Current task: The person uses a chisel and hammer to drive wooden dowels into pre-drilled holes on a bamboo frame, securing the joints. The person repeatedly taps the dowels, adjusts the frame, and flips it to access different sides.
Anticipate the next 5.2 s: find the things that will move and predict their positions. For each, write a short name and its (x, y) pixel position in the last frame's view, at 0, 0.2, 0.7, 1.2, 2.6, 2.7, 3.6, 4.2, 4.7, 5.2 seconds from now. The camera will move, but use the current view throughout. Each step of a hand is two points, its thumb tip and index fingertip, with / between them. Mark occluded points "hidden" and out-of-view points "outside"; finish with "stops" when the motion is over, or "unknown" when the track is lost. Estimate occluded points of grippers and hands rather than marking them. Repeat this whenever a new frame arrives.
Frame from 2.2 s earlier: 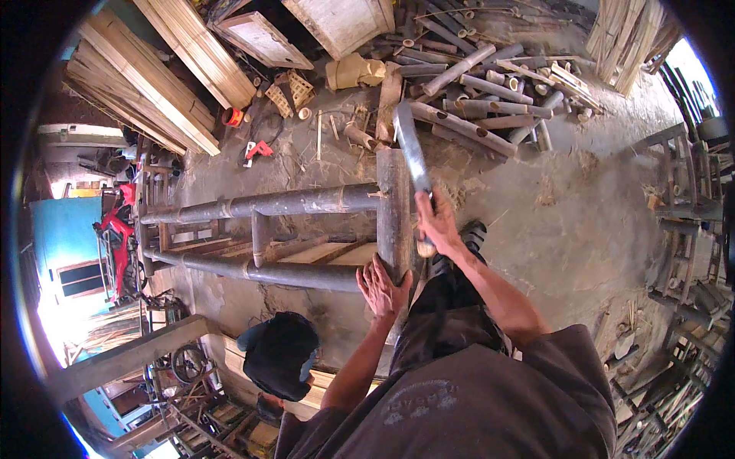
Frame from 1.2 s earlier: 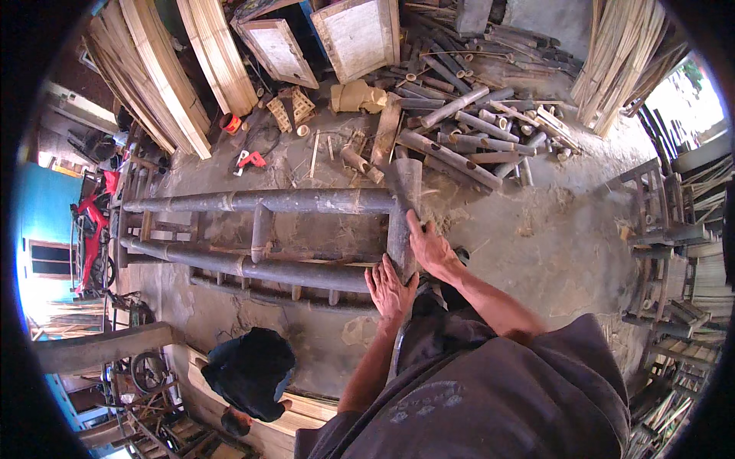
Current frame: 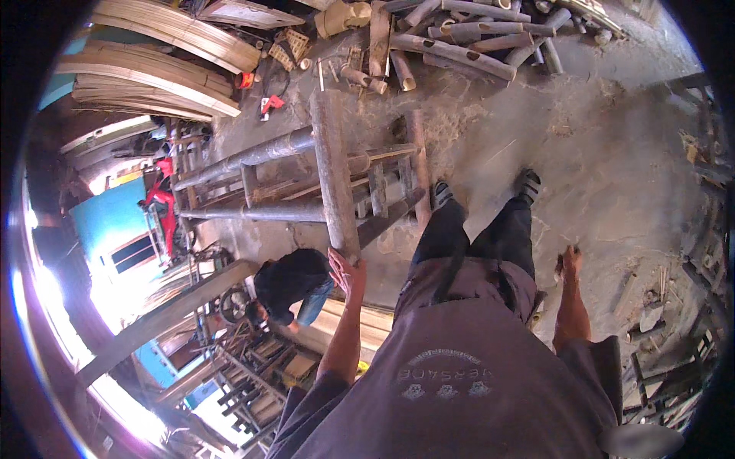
dark bamboo bench: (287, 189) (293, 188) (254, 197) stops
machete with dark handle: (563, 263) (569, 280) (563, 219) (568, 241) hidden hidden (285, 21) outside outside hidden
left hand: (363, 261)/(328, 250) (366, 271)/(330, 260) (415, 293)/(411, 293) (410, 281)/(407, 282) (320, 139)/(319, 159) (320, 138)/(320, 158) (254, 170)/(254, 182) (257, 171)/(252, 187) (268, 95)/(275, 102) (240, 109)/(245, 114)
right hand: (568, 243)/(569, 243) (573, 265)/(572, 266) (562, 219)/(563, 217) (565, 242)/(565, 245) (488, 52)/(493, 45) (485, 45)/(491, 39) (282, 25)/(291, 21) outside outside outside

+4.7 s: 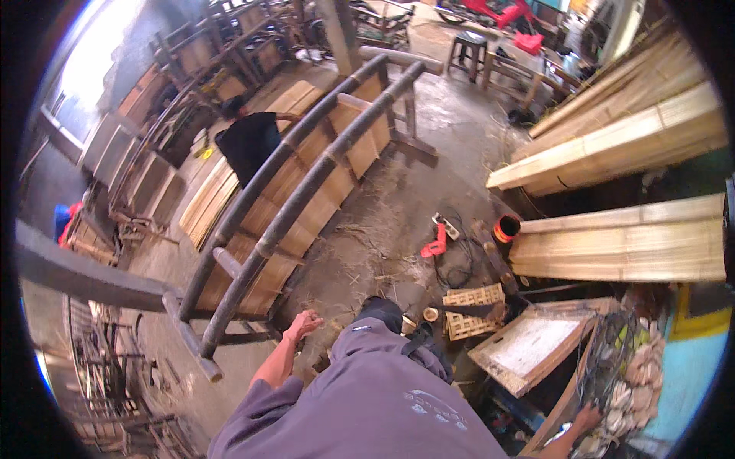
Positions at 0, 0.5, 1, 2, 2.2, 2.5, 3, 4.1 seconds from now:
dark bamboo bench: (301, 195) (301, 195) (301, 195) (301, 195) (301, 195) (339, 188) (342, 186) (344, 183)
left hand: (321, 321)/(316, 317) (330, 288)/(328, 284) (294, 218)/(287, 214) (291, 239)/(282, 237) (290, 214)/(275, 212) (292, 156)/(287, 160) (297, 136)/(296, 151) (296, 135)/(294, 147)
right hand: (590, 401)/(596, 404) (591, 357)/(601, 356) (451, 303)/(452, 305) (439, 155)/(441, 161) (401, 100)/(401, 103) (375, 104)/(380, 106) (387, 102)/(388, 104) (388, 100)/(390, 103)

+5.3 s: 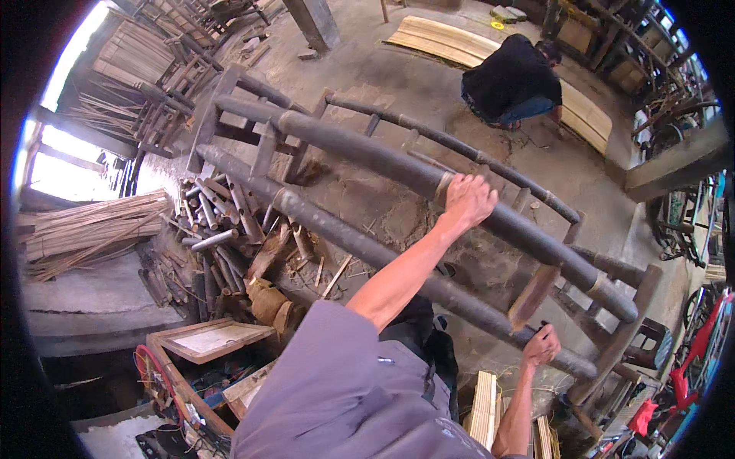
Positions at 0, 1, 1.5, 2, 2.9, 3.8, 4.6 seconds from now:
dark bamboo bench: (402, 195) (450, 218) (474, 236) (500, 249) (383, 216) (395, 154) (396, 131)
left hand: (495, 193)/(483, 195) (450, 265)/(449, 256) (439, 254)/(437, 250) (435, 245)/(432, 245) (445, 277)/(442, 272) (394, 226)/(379, 200) (416, 181)/(410, 164)
right hand: (548, 325)/(547, 327) (573, 318)/(572, 317) (658, 300)/(661, 305) (651, 297)/(644, 302) (511, 248)/(510, 245) (487, 136)/(507, 150) (508, 115)/(521, 130)

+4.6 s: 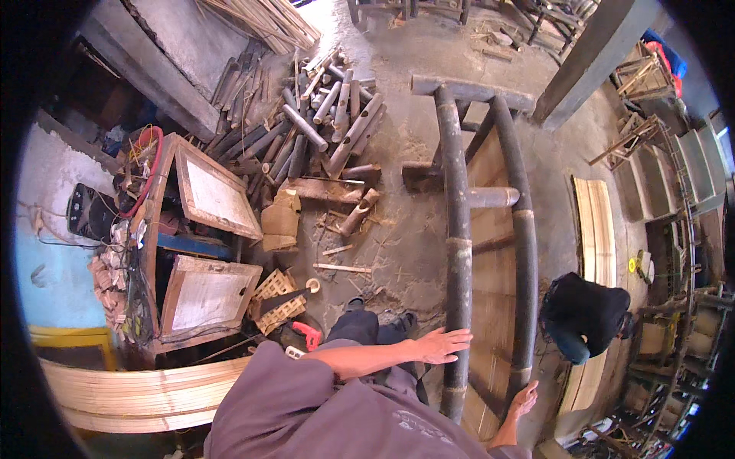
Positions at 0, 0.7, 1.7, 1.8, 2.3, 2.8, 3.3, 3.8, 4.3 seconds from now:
dark bamboo bench: (491, 281) (475, 220) stops
left hand: (454, 358)/(466, 342) (316, 243)/(317, 248) (325, 141)/(325, 149) (326, 133)/(325, 141) (352, 64)/(351, 69) (421, 57)/(419, 61) (471, 61)/(470, 62) (532, 89)/(531, 91) (562, 143)/(560, 149)
right hand: (537, 380)/(530, 388) (497, 201)/(501, 199) (464, 105)/(483, 132) (461, 107)/(482, 133) (465, 124)/(476, 144) (467, 129)/(458, 148) (454, 122)/(445, 133) (447, 77)/(444, 77) (493, 123)/(489, 127)

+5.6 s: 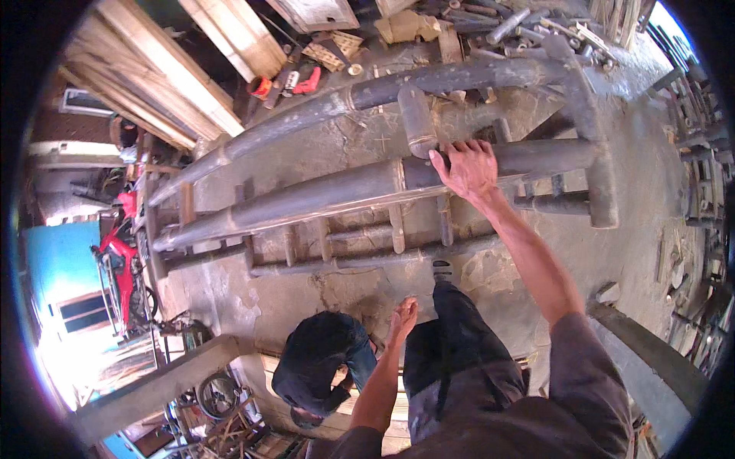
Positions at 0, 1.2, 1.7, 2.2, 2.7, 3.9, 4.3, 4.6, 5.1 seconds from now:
dark bamboo bench: (350, 201) (417, 162) (380, 173) (357, 173) (357, 178) (345, 193) (330, 189) (323, 188) (297, 199)
left hand: (414, 309)/(412, 308) (389, 264)/(385, 265) (386, 295)/(381, 298) (384, 296)/(378, 301) (380, 292)/(373, 296) (368, 270)/(365, 273) (267, 298)/(267, 303) (236, 300)/(251, 291) (223, 290)/(235, 274)
right hand: (430, 159)/(440, 150) (452, 101)/(459, 98) (452, 75)/(468, 76) (459, 281)/(461, 272) (458, 297)/(464, 289) (471, 260)/(479, 263) (486, 287)/(501, 292) (456, 307)/(446, 297) (478, 290)/(465, 279)

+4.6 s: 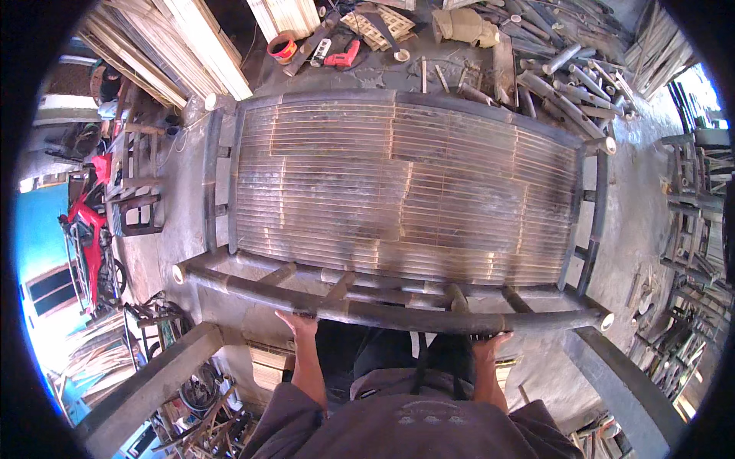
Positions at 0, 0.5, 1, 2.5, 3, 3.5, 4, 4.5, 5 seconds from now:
dark bamboo bench: (408, 195) (375, 200) (369, 177) (365, 190) (380, 244) (383, 258) (391, 234) (410, 205) (378, 166)
left hand: (275, 306)/(291, 293) (265, 296)/(281, 277) (246, 243)/(268, 220) (216, 250)/(220, 240) (205, 298)/(209, 290) (206, 303)/(210, 296) (230, 277)/(231, 251) (271, 263)/(266, 254) (278, 216)/(270, 217)
right hand: (511, 332)/(497, 320) (535, 323)/(521, 310) (575, 276)/(563, 264) (598, 296)/(586, 253) (581, 332)/(565, 295) (580, 333)/(557, 295) (577, 272)/(553, 239) (484, 259)/(492, 248) (492, 176)/(516, 174)

